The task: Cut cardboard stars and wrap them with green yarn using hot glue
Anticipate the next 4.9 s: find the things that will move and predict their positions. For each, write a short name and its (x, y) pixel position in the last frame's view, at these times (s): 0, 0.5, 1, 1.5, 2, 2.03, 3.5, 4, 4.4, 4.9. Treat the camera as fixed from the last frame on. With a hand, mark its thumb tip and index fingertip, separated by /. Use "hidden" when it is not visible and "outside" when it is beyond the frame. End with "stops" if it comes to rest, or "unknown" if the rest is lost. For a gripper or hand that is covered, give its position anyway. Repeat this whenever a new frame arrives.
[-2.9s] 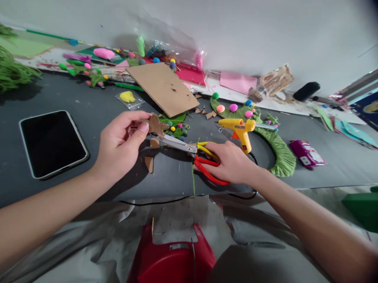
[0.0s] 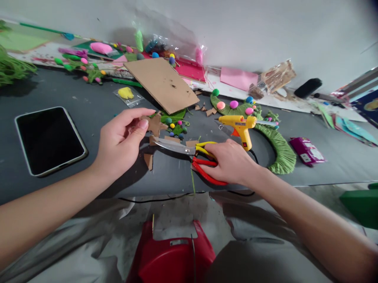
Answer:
brown cardboard star: (154, 125) (158, 132) (144, 114) (158, 127) (162, 133) (162, 133) (165, 133) (157, 127) stops
red and yellow handled scissors: (191, 151) (192, 151) (195, 146) (201, 142) stops
left hand: (148, 123)/(154, 113) (153, 129)/(160, 123) (143, 117)/(135, 110) (164, 135)/(158, 123) (168, 139)/(163, 130) (167, 139)/(163, 130) (168, 138)/(164, 131) (159, 130)/(159, 112) (160, 130)/(155, 118) (158, 130)/(155, 119)

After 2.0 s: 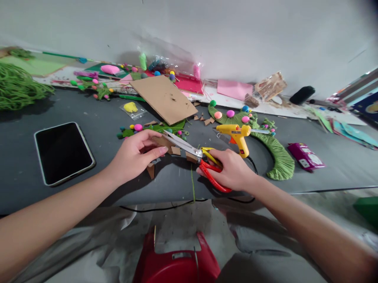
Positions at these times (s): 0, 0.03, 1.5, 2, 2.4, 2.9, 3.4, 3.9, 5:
brown cardboard star: (163, 143) (163, 143) (166, 143) (159, 138) stops
left hand: (168, 149)/(164, 140) (168, 149)/(164, 140) (169, 148)/(165, 141) (160, 141)/(160, 124) (161, 141)/(157, 130) (160, 141)/(157, 131) (160, 140)/(158, 127) (158, 139)/(155, 132) (157, 138)/(158, 133)

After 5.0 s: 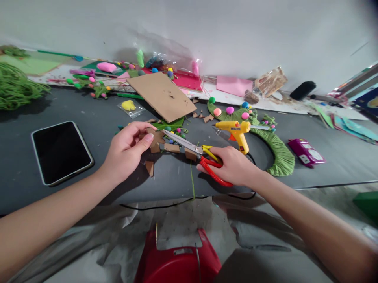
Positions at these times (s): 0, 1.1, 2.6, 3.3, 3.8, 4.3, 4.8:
brown cardboard star: (155, 138) (155, 141) (146, 128) (154, 134) (155, 135) stops
left hand: (155, 136)/(156, 130) (154, 137)/(156, 132) (152, 132)/(150, 124) (155, 134)/(157, 125) (154, 135)/(157, 128) (155, 136)/(157, 131) (154, 137)/(157, 131)

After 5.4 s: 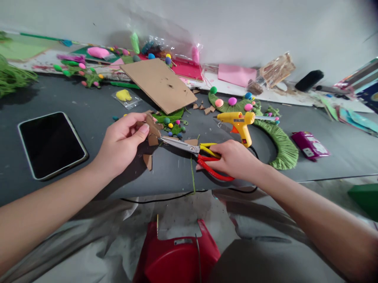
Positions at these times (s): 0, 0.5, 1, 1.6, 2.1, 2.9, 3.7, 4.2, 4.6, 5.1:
left hand: (150, 128)/(153, 121) (148, 126)/(151, 120) (152, 129)/(153, 125) (153, 131)/(153, 127) (151, 131)/(153, 127) (153, 131)/(153, 128) (154, 133)/(155, 131) (154, 133)/(157, 130) (155, 134)/(157, 130) (153, 128)/(156, 127)

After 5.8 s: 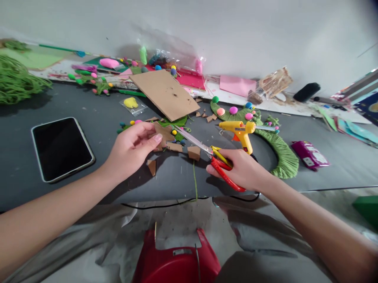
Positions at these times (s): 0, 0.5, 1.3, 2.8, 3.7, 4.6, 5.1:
red and yellow handled scissors: (210, 151) (208, 151) (206, 153) (206, 153) (209, 151) (204, 156) (204, 157)
left hand: (164, 138)/(164, 134) (165, 138)/(162, 134) (164, 139)/(163, 135) (165, 139)/(164, 136) (164, 138)/(163, 135) (159, 135)/(157, 124) (162, 138)/(160, 130)

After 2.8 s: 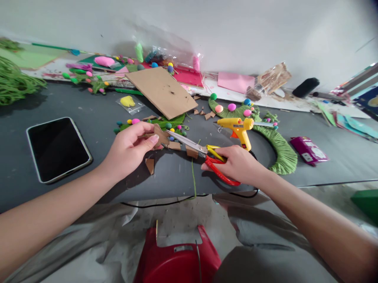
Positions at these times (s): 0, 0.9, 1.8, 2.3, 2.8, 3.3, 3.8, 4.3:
left hand: (162, 137)/(161, 135) (161, 136)/(160, 133) (156, 133)/(154, 122) (160, 136)/(157, 128) stops

